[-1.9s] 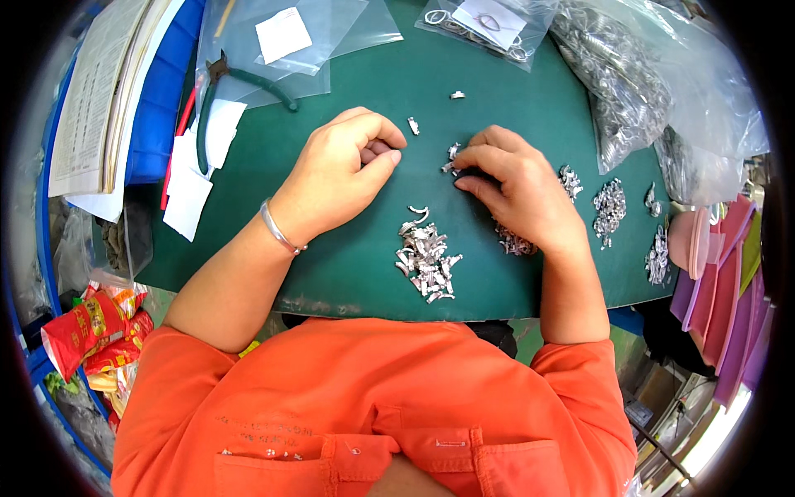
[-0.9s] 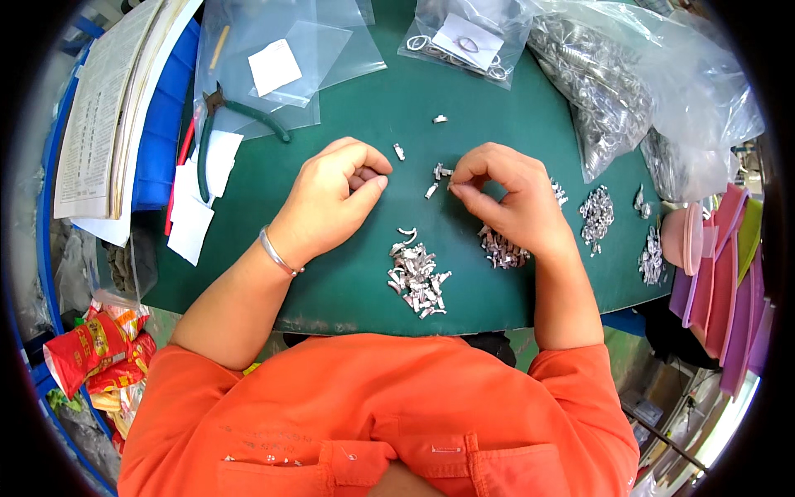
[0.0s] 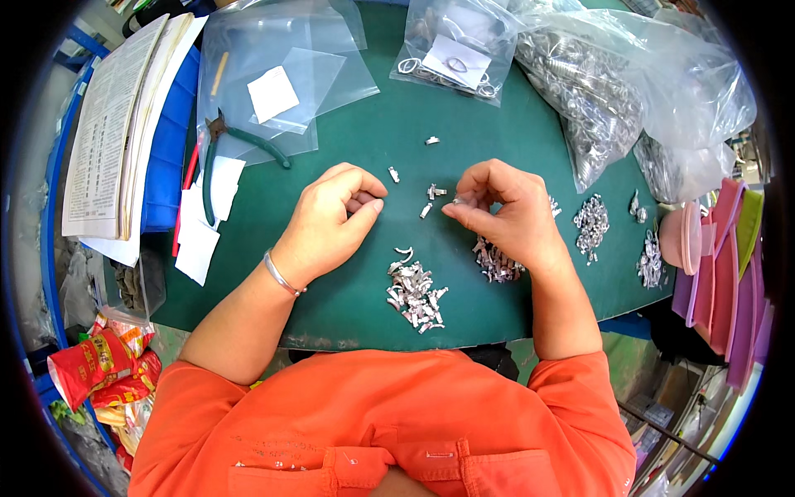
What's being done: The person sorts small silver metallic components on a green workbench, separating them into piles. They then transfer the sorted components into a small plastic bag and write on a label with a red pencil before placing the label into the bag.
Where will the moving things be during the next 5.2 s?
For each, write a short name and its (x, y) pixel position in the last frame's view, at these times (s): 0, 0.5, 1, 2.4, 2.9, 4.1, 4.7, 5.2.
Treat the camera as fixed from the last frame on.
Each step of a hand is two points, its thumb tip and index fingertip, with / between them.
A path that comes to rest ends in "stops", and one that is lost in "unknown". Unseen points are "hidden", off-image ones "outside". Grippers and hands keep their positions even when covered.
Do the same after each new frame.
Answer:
small silver metal piece: (431, 191) (431, 191) (431, 191) (431, 191) (431, 191) (431, 191) (428, 218) (475, 210)
small silver metal piece: (441, 191) (441, 191) (441, 191) (441, 191) (439, 191) (510, 242) hidden hidden
right hand: (452, 208)/(462, 193) (510, 245)/(507, 233) (446, 195)/(445, 184) (473, 181)/(473, 173) (452, 193)/(450, 184) (519, 241)/(514, 234) (442, 214)/(440, 205) (483, 210)/(482, 205)

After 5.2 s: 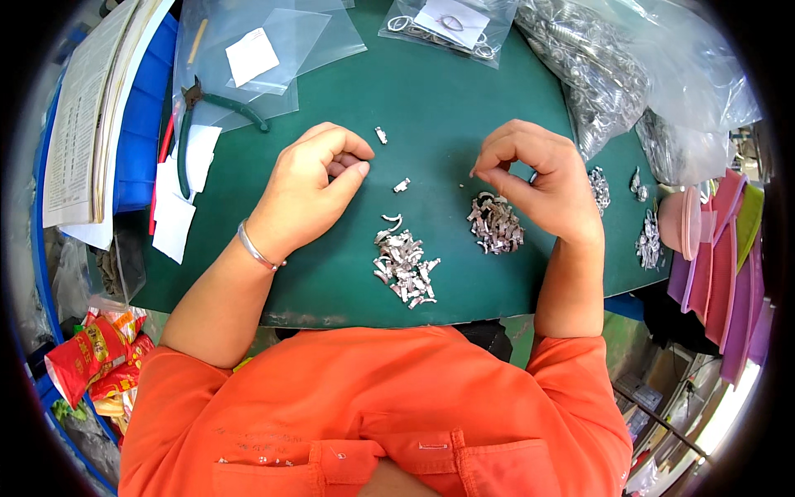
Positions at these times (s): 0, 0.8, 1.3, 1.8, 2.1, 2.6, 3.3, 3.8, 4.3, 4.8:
small silver metal piece: (381, 135) (381, 135) (381, 135) (381, 135) (381, 135) (381, 135) (439, 164) (438, 181) hidden hidden
small silver metal piece: (401, 185) (401, 185) (426, 189) (526, 202) (530, 205) hidden hidden hidden hidden hidden
right hand: (480, 176)/(479, 170) (420, 187)/(424, 180) (438, 185)/(434, 186) (529, 191)/(520, 194) (531, 195)/(524, 200) (491, 166)/(484, 156) (438, 167)/(435, 158) (432, 198)/(440, 174) (446, 215)/(448, 201) (520, 164)/(535, 162)

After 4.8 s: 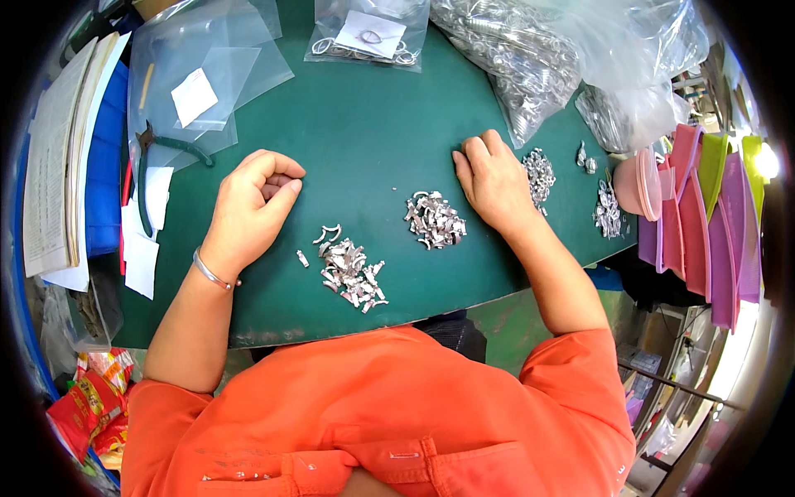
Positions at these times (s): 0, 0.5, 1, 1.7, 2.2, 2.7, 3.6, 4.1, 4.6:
small clear zip bag: (225, 87) (225, 87) (225, 87) (225, 87) (225, 87) (225, 87) (297, 104) (299, 146) (302, 192)
handful of silver metal pieces: hidden hidden (363, 168) (332, 132) outside hidden hidden hidden hidden
left hand: (293, 184)/(297, 177) (317, 138)/(338, 134) (364, 128)/(383, 123) (327, 93)/(343, 91) outside (212, 86)/(218, 69) (292, 105)/(287, 106) (342, 180)/(332, 173) (307, 255)/(305, 248)
right hand: (455, 158)/(471, 153) (457, 111)/(471, 120) (470, 145)/(481, 137) (456, 113)/(453, 113) (449, 125)/(445, 124) (439, 130)/(437, 129) (347, 166)/(355, 133) (351, 184)/(359, 159) (311, 271)/(314, 261)

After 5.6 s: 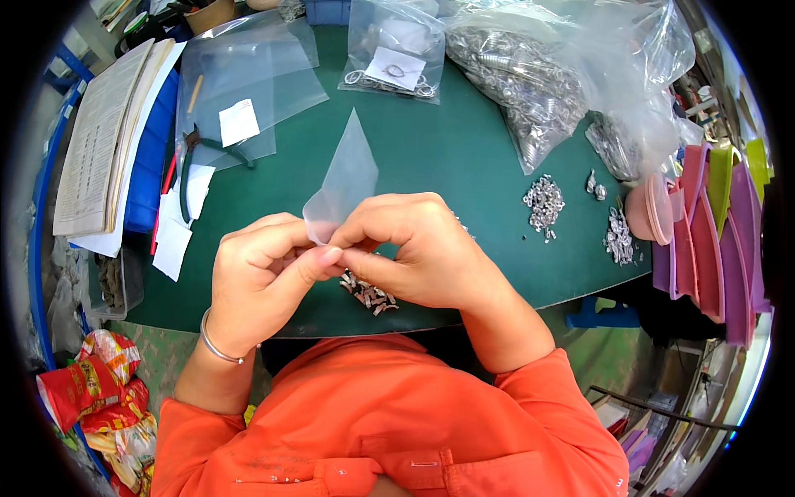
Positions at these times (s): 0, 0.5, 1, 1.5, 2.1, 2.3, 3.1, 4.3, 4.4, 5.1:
small clear zip bag: (343, 180) (327, 167) (334, 177) (302, 178) (362, 198) (370, 191) (381, 207) (396, 225) stops
left hand: (336, 251)/(329, 238) (324, 241)/(327, 232) (331, 244)/(324, 245) (321, 209)/(298, 244) (366, 224)/(357, 147) (371, 209)/(367, 155) (396, 237)/(390, 173) (405, 256)/(407, 198) (404, 256)/(407, 198) (410, 252)/(407, 196)
right hand: (339, 254)/(339, 247) (335, 248)/(333, 241) (342, 248)/(338, 240) (364, 175)/(359, 166) (418, 211)/(411, 202) (469, 239)/(467, 220) (484, 250)/(489, 241) (497, 263)/(499, 255) (489, 271)/(492, 263) (467, 221)/(467, 213)

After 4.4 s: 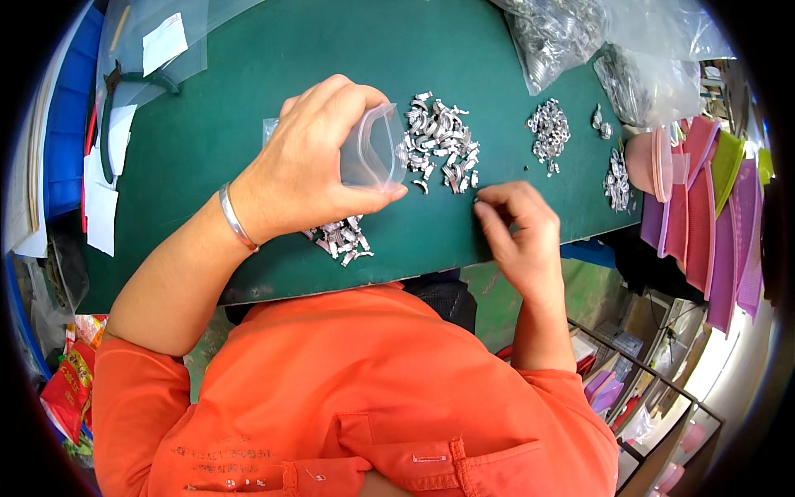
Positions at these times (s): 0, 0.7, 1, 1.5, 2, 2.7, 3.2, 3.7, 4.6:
small clear zip bag: (369, 148) (374, 142) (375, 142) (376, 143) (379, 141) (376, 139) (372, 133) (373, 130) (375, 125)
left hand: (381, 186)/(386, 110) (389, 181)/(387, 107) (388, 179)/(383, 105) (388, 180)/(383, 106) (391, 175)/(383, 103) (389, 177)/(382, 102) (388, 170)/(378, 99) unknown
right hand: (485, 205)/(489, 195) (468, 145)/(468, 134) (438, 199)/(440, 186) (440, 182)/(441, 173) (426, 167)/(426, 154) (430, 133)/(429, 119) (434, 165)/(438, 152) (444, 177)/(449, 172) (425, 158)/(424, 144)

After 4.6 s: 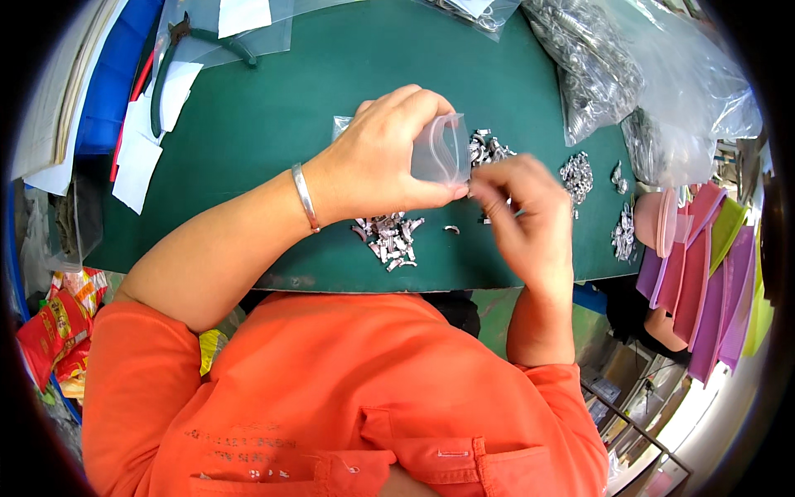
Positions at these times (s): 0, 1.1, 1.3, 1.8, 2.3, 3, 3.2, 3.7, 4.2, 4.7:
right hand: (477, 188)/(479, 176) (502, 211)/(500, 204) (518, 223)/(521, 212) (496, 223)/(500, 216) (473, 164)/(479, 150) (503, 231)/(510, 223) (477, 238)/(481, 226) (479, 163)/(486, 157) (492, 203)/(496, 197) (501, 170)/(509, 159)

